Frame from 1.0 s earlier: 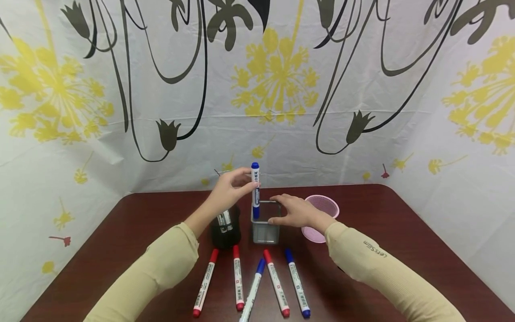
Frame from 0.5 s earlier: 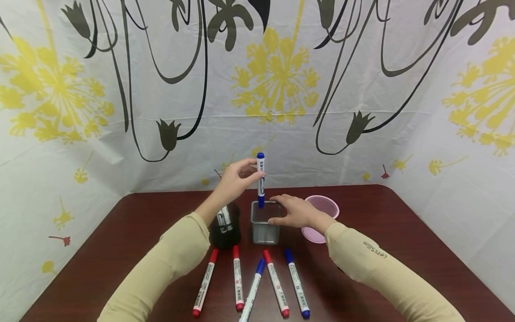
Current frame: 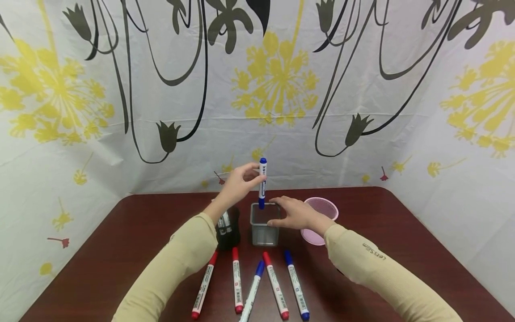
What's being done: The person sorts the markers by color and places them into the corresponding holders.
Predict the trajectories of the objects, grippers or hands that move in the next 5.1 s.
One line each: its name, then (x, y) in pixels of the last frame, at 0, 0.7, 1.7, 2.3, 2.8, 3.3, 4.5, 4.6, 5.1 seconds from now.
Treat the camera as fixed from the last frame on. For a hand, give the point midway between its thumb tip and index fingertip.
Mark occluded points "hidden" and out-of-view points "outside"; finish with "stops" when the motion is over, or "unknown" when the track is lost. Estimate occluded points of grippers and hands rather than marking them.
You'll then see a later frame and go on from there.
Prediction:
blue-capped white marker: (262, 183) (262, 202) (260, 219) stops
blue-capped white marker: (253, 293) (253, 293) (253, 293) (253, 293) (253, 293) (253, 293) (255, 285) (255, 287) (263, 298)
left hand: (270, 173) (268, 192) (268, 207) (259, 204) (263, 250) (260, 287) outside outside outside

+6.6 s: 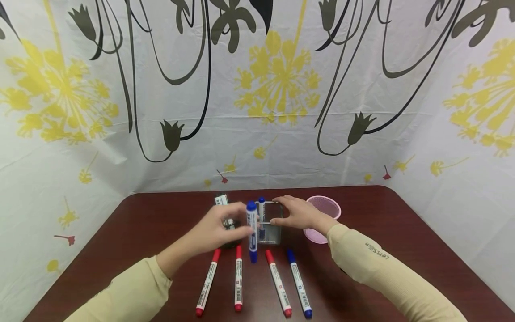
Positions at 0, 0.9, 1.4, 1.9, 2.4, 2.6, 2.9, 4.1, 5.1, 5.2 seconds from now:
blue-capped white marker: (253, 232) (247, 181) (250, 168) (258, 173) (263, 181) (265, 185) (264, 192) (264, 211) stops
left hand: (259, 227) (252, 173) (257, 161) (264, 166) (269, 174) (270, 179) (269, 185) (267, 194) (279, 236) (285, 250)

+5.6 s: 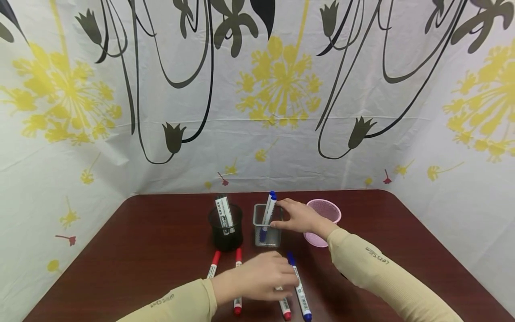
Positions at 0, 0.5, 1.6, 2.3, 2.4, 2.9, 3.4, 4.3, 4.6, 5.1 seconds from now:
blue-capped white marker: (300, 288) (300, 288) (297, 280) (290, 276) (289, 273) (293, 298) (280, 257) (271, 229) (267, 221) (263, 212)
left hand: (299, 290) (308, 319) (312, 311) outside outside (305, 298) (291, 260) (281, 214) (277, 205) (271, 193)

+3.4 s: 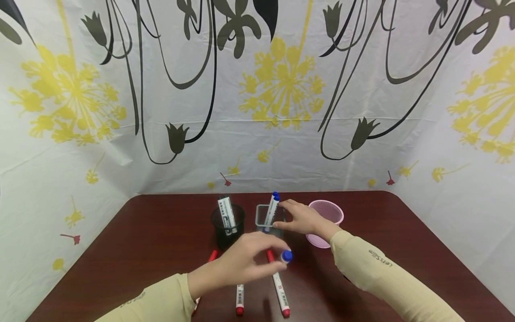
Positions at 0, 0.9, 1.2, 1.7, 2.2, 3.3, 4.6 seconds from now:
blue-capped white marker: (282, 258) (273, 229) (269, 221) (265, 212) (262, 202) (265, 191) (266, 206)
left hand: (293, 260) (283, 215) (279, 206) (274, 194) (272, 184) (274, 172) (274, 189)

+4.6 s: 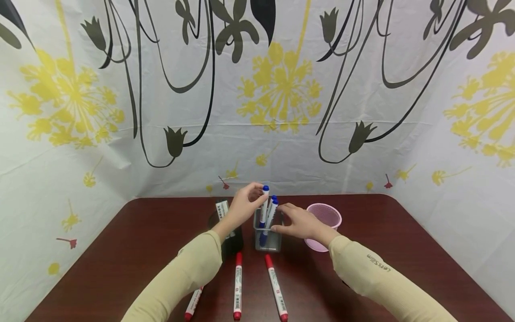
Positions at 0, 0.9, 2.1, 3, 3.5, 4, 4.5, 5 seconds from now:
blue-capped white marker: (264, 209) (259, 221) stops
red-capped white marker: (197, 293) (197, 293) (197, 293) (197, 293) (199, 284) (202, 285) (203, 285) (209, 276)
left hand: (272, 192) (266, 203) (237, 245) (213, 272) (215, 292) (211, 298) (215, 299) (221, 284)
right hand: (277, 219) (277, 219) (298, 208) (330, 213) stops

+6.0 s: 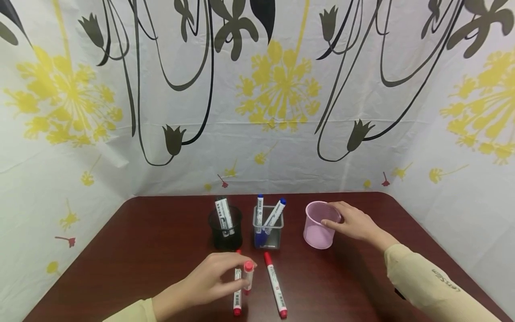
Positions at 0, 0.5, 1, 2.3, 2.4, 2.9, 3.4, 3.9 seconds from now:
red-capped white marker: (248, 276) (267, 273) (280, 250) (296, 205) (297, 202) (300, 197) (305, 192) (311, 188)
left hand: (256, 274) (276, 268) (288, 246) (304, 197) (305, 195) (307, 188) (313, 181) (319, 178)

